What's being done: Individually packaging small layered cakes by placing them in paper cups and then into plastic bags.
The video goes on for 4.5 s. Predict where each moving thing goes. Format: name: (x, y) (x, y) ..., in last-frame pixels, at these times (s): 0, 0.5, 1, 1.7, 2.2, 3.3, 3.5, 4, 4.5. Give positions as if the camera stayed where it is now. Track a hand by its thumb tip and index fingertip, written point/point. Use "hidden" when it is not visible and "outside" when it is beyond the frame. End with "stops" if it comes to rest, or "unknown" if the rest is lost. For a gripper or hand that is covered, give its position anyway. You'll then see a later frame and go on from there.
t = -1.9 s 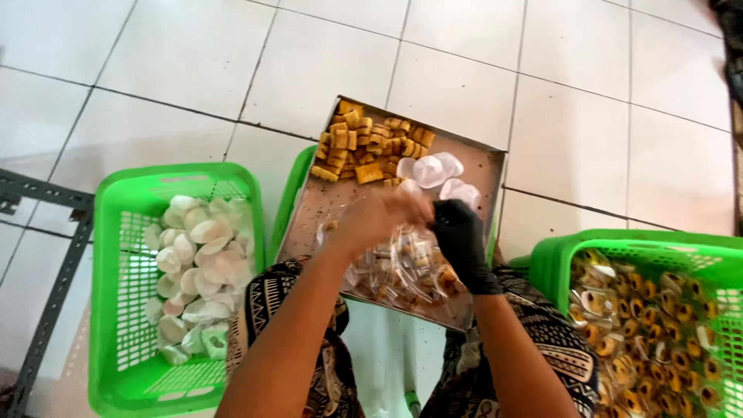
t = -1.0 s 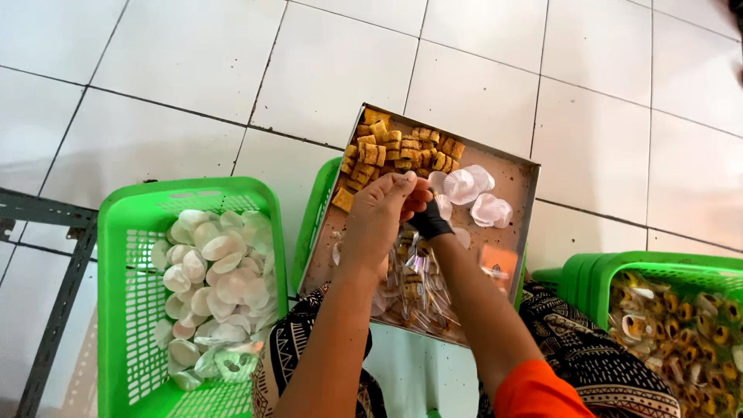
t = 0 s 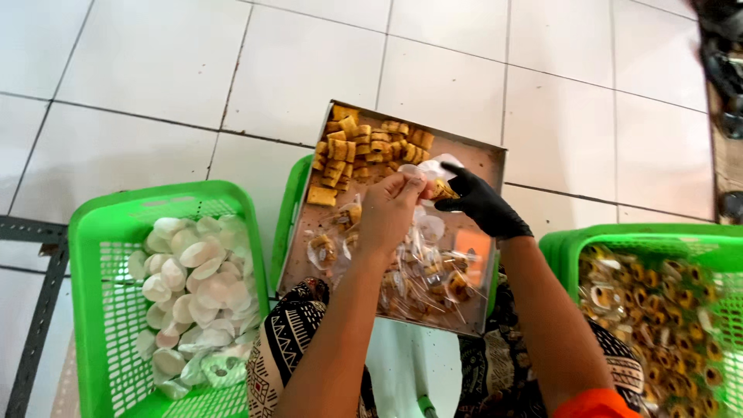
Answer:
small layered cake: (442, 189) (551, 236) (611, 207) (568, 214) (565, 208) (564, 207) (540, 210) (577, 200) (581, 205)
white paper cup: (434, 174) (526, 233) (571, 207) (535, 209) (533, 204) (524, 202) (510, 207) (545, 199) (545, 201)
clear plastic bag: hidden hidden hidden (481, 214) (451, 190) (441, 192) (445, 193) (453, 184) (463, 189)
left hand: (424, 179)/(432, 190) (517, 231)/(517, 214) (460, 244)/(443, 250) (477, 212)/(476, 211) (456, 187)/(465, 190) (444, 176)/(453, 180) (443, 176)/(453, 178) (446, 175)/(463, 176) (451, 179)/(471, 180)
right hand: (429, 204)/(440, 168) (508, 251)/(514, 224) (591, 206)/(589, 191) (552, 208)/(550, 195) (557, 204)/(550, 189) (546, 211)/(552, 190) (524, 214)/(531, 196) (569, 203)/(566, 185) (570, 206)/(571, 188)

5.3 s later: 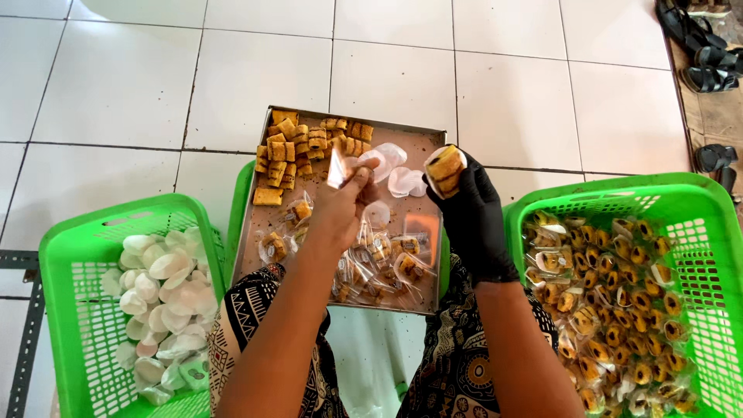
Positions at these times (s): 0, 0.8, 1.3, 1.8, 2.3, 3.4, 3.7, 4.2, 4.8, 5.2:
small layered cake: (446, 168) (439, 165) (422, 178) (413, 186) (402, 183) hidden hidden hidden hidden hidden
small layered cake: hidden hidden hidden hidden hidden hidden hidden (332, 189) (348, 175) (364, 163)
white paper cup: (441, 173) (430, 167) (415, 182) (407, 190) (397, 185) hidden hidden hidden hidden hidden
clear plastic bag: (345, 166) (365, 179) (365, 182) (367, 177) (369, 175) (346, 222) (326, 248) hidden hidden hidden
left hand: (360, 167)/(375, 164) (364, 167)/(383, 176) (363, 165)/(381, 174) (366, 168)/(376, 171) (382, 177)/(381, 173) (282, 159)/(295, 186) (238, 149)/(257, 162) (248, 147)/(273, 154) (270, 151)/(289, 164) (325, 180)/(329, 191)
right hand: (463, 168)/(453, 154) (443, 180)/(456, 155) (427, 187)/(435, 166) (417, 186)/(420, 171) (407, 184)/(415, 173) (365, 226)/(363, 218) (341, 263)/(347, 254) (321, 194)/(333, 182) (348, 189)/(347, 169) (366, 174)/(366, 164)

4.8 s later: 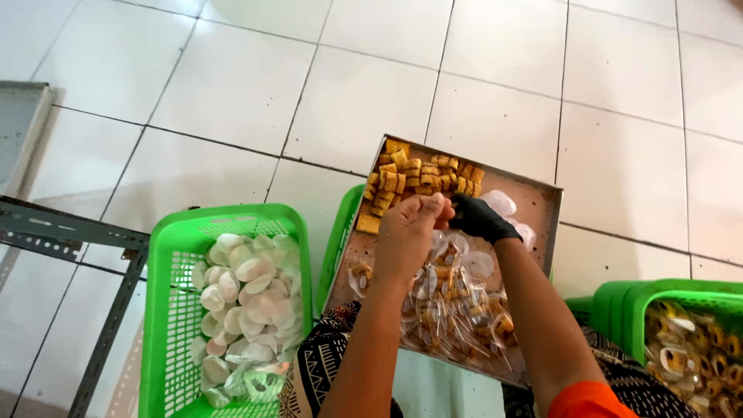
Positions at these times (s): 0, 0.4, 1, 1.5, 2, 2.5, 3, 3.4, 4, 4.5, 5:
small layered cake: (458, 213) (486, 206) (647, 286) (616, 265) (595, 271) (595, 283) (563, 291) (550, 284) (561, 273) (522, 274) hidden
white paper cup: hidden (481, 213) (641, 288) (611, 266) (587, 269) (586, 284) (555, 294) (544, 285) (553, 273) (516, 274) hidden
clear plastic bag: hidden hidden hidden hidden hidden (555, 285) (523, 260) (528, 251) (530, 253) (495, 247) (490, 280)
left hand: (440, 193)/(452, 209) (463, 223)/(460, 235) (493, 282)/(480, 283) (493, 274)/(478, 275) (513, 276)/(504, 284) (568, 269)/(575, 266) (513, 237)/(517, 231) (544, 252)/(540, 249) (524, 241)/(522, 244) (519, 256)/(505, 258) (507, 269)/(500, 315)
right hand: (444, 224)/(444, 202) (489, 219)/(485, 207) (647, 291)/(650, 273) (625, 275)/(625, 258) (603, 276)/(596, 258) (604, 290)/(603, 265) (577, 295)/(571, 253) (569, 291)/(561, 269) (570, 282)/(578, 252) (534, 286)/(544, 267) (500, 283)/(502, 272)

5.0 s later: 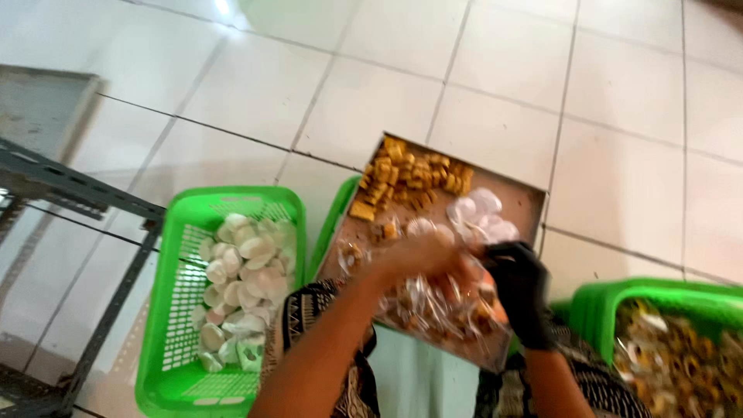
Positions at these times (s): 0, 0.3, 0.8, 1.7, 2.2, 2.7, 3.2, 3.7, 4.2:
small layered cake: hidden hidden hidden (481, 257) (561, 264) (576, 249) (553, 247) (571, 241) (522, 239)
white paper cup: hidden hidden hidden (473, 260) (551, 266) (569, 247) (542, 246) (562, 237) (516, 234)
clear plastic bag: (467, 254) (405, 285) hidden hidden hidden hidden hidden hidden hidden
clear plastic bag: hidden hidden hidden hidden hidden (488, 269) (503, 239) (479, 202) (493, 211)
left hand: (474, 233)/(470, 281) (383, 167)/(402, 181) (402, 170)/(417, 186) (431, 180)/(440, 192) (484, 268)/(473, 267) (484, 265)/(481, 270) (508, 225)/(506, 223) (481, 202)/(486, 207) (490, 210)/(489, 215)
right hand: (480, 264)/(482, 252) (421, 296)/(419, 284) (422, 213)/(424, 205) (473, 265)/(486, 250) (558, 272)/(566, 244) (572, 253)/(570, 240) (546, 257)/(554, 236) (563, 248)/(572, 232) (521, 244)/(531, 233)

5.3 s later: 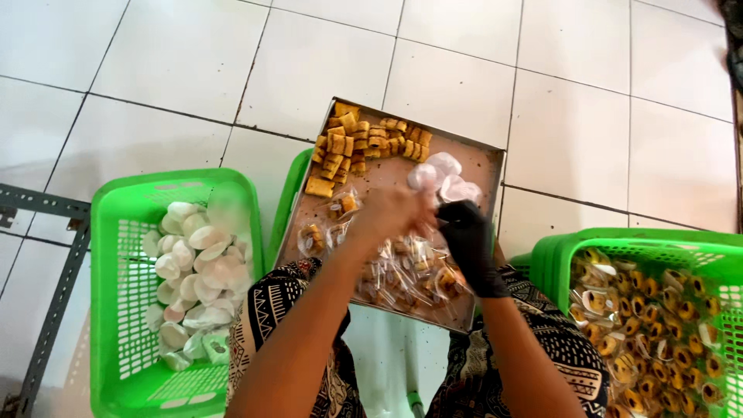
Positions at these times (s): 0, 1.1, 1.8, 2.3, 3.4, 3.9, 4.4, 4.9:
small layered cake: (319, 187) hidden (423, 175) (431, 173) (553, 207) (551, 205) (522, 208) (515, 196)
white paper cup: hidden hidden hidden (421, 170) (555, 205) (556, 203) (523, 209) (510, 195)
clear plastic bag: hidden hidden hidden hidden hidden (466, 237) (458, 196) (440, 183)
left hand: (424, 204)/(427, 226) (361, 136)/(372, 143) (376, 144)/(389, 152) (435, 172)/(404, 155) (449, 245)/(442, 247) (463, 222)/(460, 227) (473, 199)/(474, 199) (440, 175)/(449, 177)
right hand: (434, 221)/(438, 211) (353, 177)/(365, 158) (411, 174)/(428, 177) (427, 175)/(443, 146) (555, 215)/(571, 188) (553, 212)/(569, 187) (529, 220)/(541, 187) (525, 207)/(536, 180)

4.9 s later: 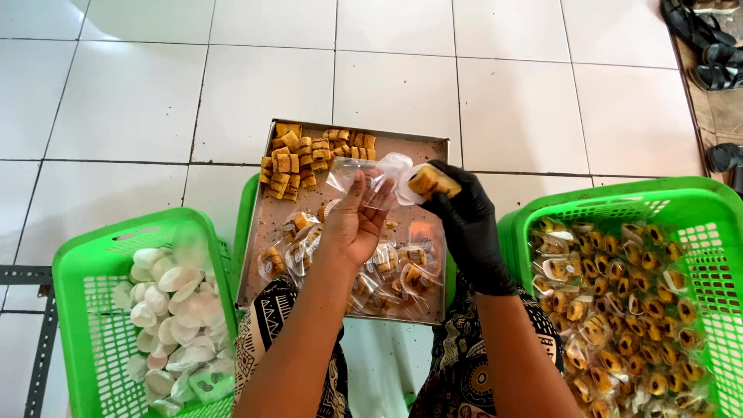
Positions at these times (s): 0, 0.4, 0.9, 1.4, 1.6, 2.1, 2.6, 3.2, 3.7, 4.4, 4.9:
small layered cake: (434, 182) (394, 194) (355, 214) hidden hidden hidden hidden hidden hidden hidden hidden
small layered cake: hidden hidden hidden hidden hidden (337, 173) (362, 168) (401, 190) (438, 196) (466, 186) (457, 194)
white paper cup: (420, 182) (388, 196) (351, 215) hidden hidden hidden hidden hidden hidden hidden hidden
white paper cup: hidden hidden hidden hidden hidden hidden (359, 191) (392, 192) (445, 198) (466, 195) (458, 199)
clear plastic bag: (363, 183) (363, 185) (359, 222) (360, 242) hidden hidden hidden hidden hidden hidden hidden
clear plastic bag: hidden hidden hidden hidden hidden hidden hidden hidden hidden (419, 240) (409, 225)
left hand: (360, 176)/(372, 176) (378, 185)/(378, 185) (393, 228)/(386, 257) (264, 176)/(277, 197) (210, 161)/(238, 171) (236, 162)/(260, 172) (325, 188)/(324, 194) (392, 195)/(390, 196) (441, 205)/(433, 182) (410, 239)/(401, 240) (407, 213)/(411, 209)
right hand: (435, 191)/(442, 163) (407, 202)/(407, 178) (383, 224)/(373, 202) (365, 240)/(372, 236) (330, 205)/(332, 192) (331, 180)/(337, 170) (351, 175)/(359, 166) (396, 202)/(397, 188) (436, 209)/(448, 187) (472, 190)/(476, 175) (459, 196)/(463, 179)

